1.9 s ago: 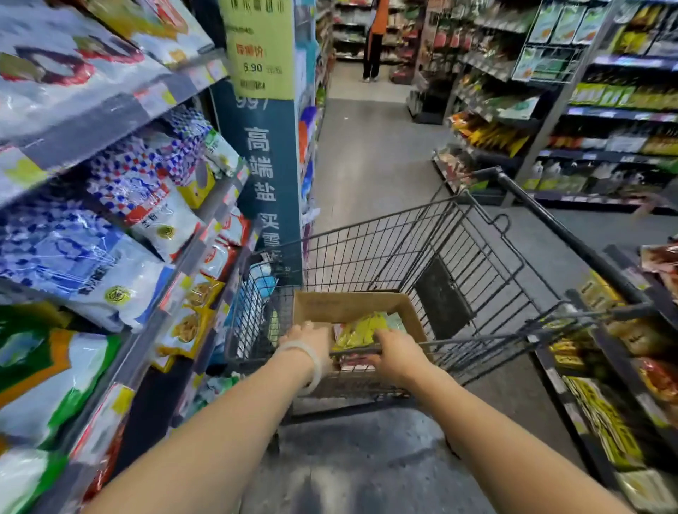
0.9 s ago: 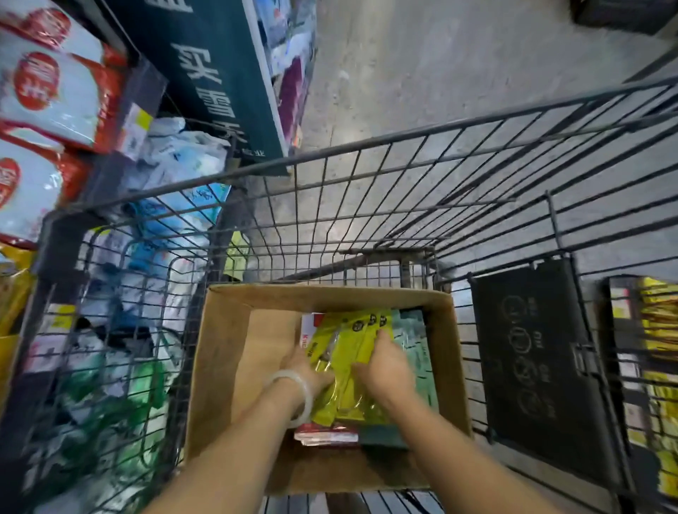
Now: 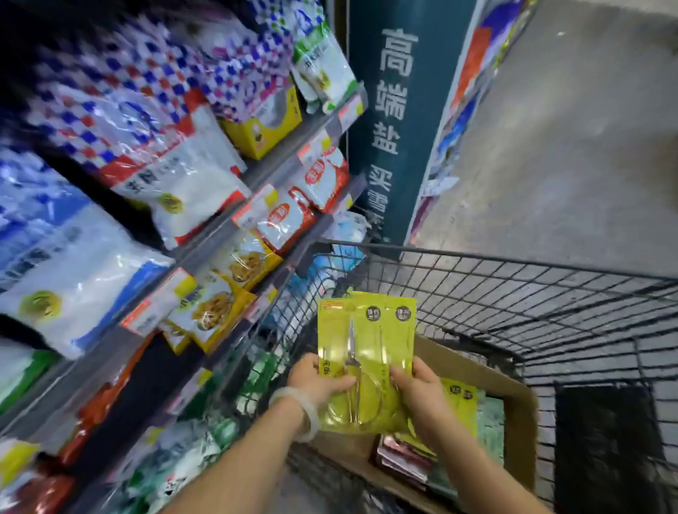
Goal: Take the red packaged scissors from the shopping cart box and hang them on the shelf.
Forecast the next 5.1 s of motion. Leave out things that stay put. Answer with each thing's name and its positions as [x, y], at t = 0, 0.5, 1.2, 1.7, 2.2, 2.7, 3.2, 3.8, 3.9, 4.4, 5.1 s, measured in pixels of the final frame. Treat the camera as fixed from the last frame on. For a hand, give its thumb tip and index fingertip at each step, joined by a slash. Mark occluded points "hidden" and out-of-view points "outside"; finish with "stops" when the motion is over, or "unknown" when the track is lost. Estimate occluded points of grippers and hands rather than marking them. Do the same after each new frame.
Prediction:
yellow-green scissors pack: [352, 366] outside hidden hidden hidden hidden hidden hidden hidden hidden hidden
yellow-green scissors pack: [394, 360] outside hidden hidden hidden hidden hidden hidden hidden hidden hidden
left hand: [359, 380]/[328, 362] outside unknown
right hand: [386, 371]/[381, 361] outside unknown

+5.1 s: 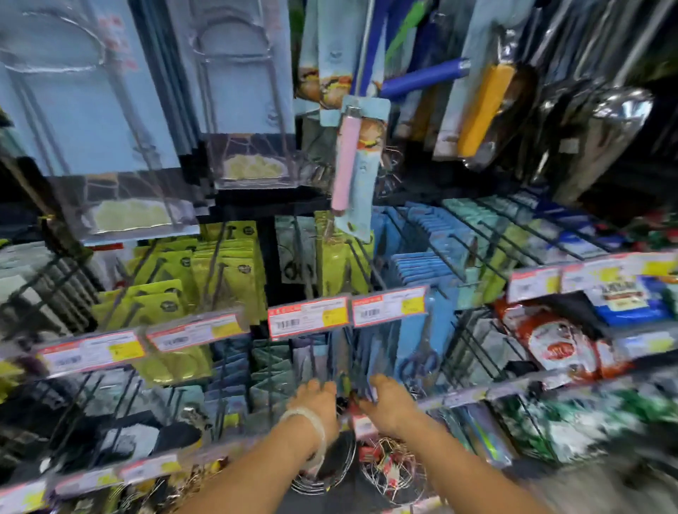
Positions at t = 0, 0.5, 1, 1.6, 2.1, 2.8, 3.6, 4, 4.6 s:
left hand: [338, 419]/[329, 382] [665, 439]/[657, 404] outside outside outside outside unknown
right hand: [359, 398]/[369, 384] outside outside outside outside outside outside outside outside

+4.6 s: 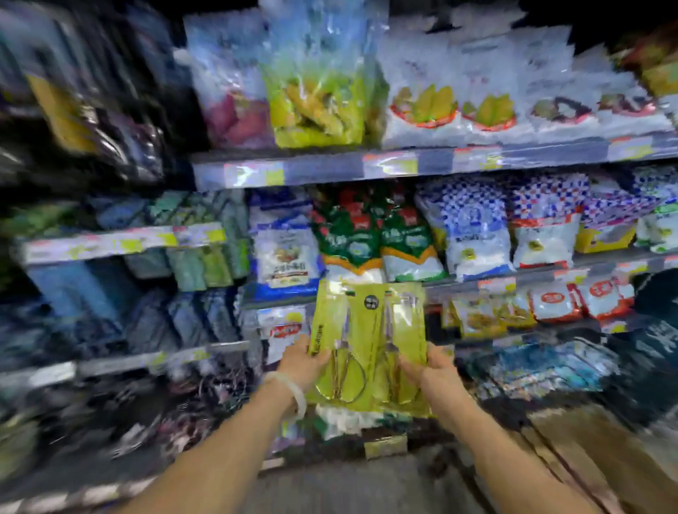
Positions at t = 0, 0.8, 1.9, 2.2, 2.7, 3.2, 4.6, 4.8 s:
yellow-green scissors pack: [345, 344] outside outside outside outside outside outside outside
yellow-green scissors pack: [403, 349] outside outside outside outside stops
left hand: [330, 349]/[328, 348] outside outside outside outside outside outside outside
right hand: [395, 364]/[395, 350] outside/[14, 368] outside outside outside outside outside outside

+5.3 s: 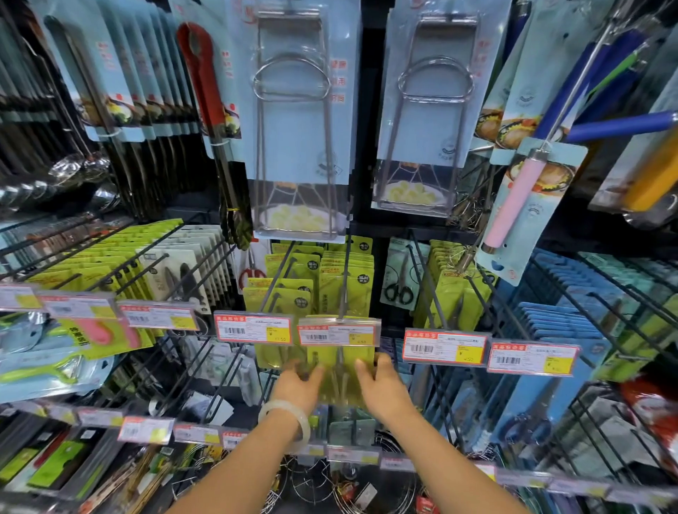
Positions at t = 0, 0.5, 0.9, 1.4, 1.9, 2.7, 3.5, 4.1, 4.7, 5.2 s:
yellow-green scissors pack: [339, 360] [349, 296] hidden hidden hidden hidden hidden hidden hidden hidden
left hand: [319, 363]/[306, 360] [466, 465]/[455, 413] outside outside unknown
right hand: [358, 357]/[366, 355] [488, 461]/[496, 431] outside unknown

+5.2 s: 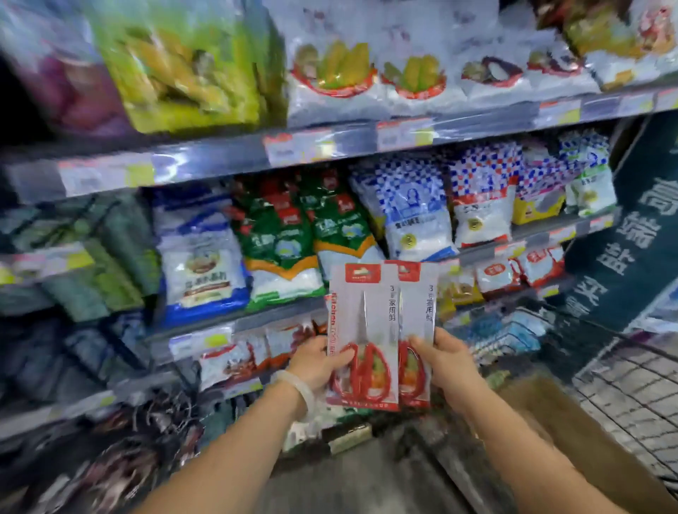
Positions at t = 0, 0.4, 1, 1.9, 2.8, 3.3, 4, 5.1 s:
red kitchen scissors pack: [363, 337] outside outside outside outside outside outside outside
red kitchen scissors pack: [416, 335] outside outside outside outside outside outside hidden
left hand: [353, 356]/[350, 349] outside outside outside outside outside outside outside
right hand: [410, 340]/[403, 333] outside outside outside outside outside outside outside

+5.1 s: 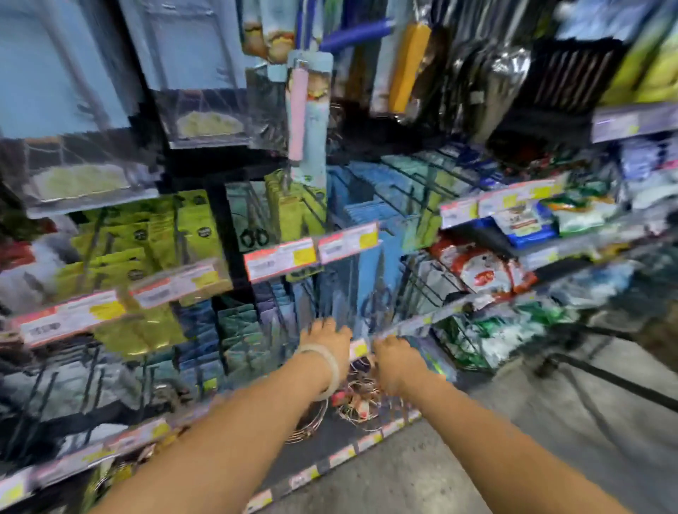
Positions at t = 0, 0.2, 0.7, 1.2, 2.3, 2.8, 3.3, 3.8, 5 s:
red scissors on white card: hidden hidden outside outside outside outside outside outside [517, 384]
red scissors on white card: hidden hidden hidden hidden hidden outside outside outside [539, 332]
left hand: [342, 361]/[341, 327] [456, 352]/[455, 326] outside outside outside outside outside/[663, 346] outside [554, 403]/[526, 391]
right hand: [370, 368]/[376, 341] [502, 370]/[509, 352] outside outside outside outside outside outside [545, 331]/[531, 330]

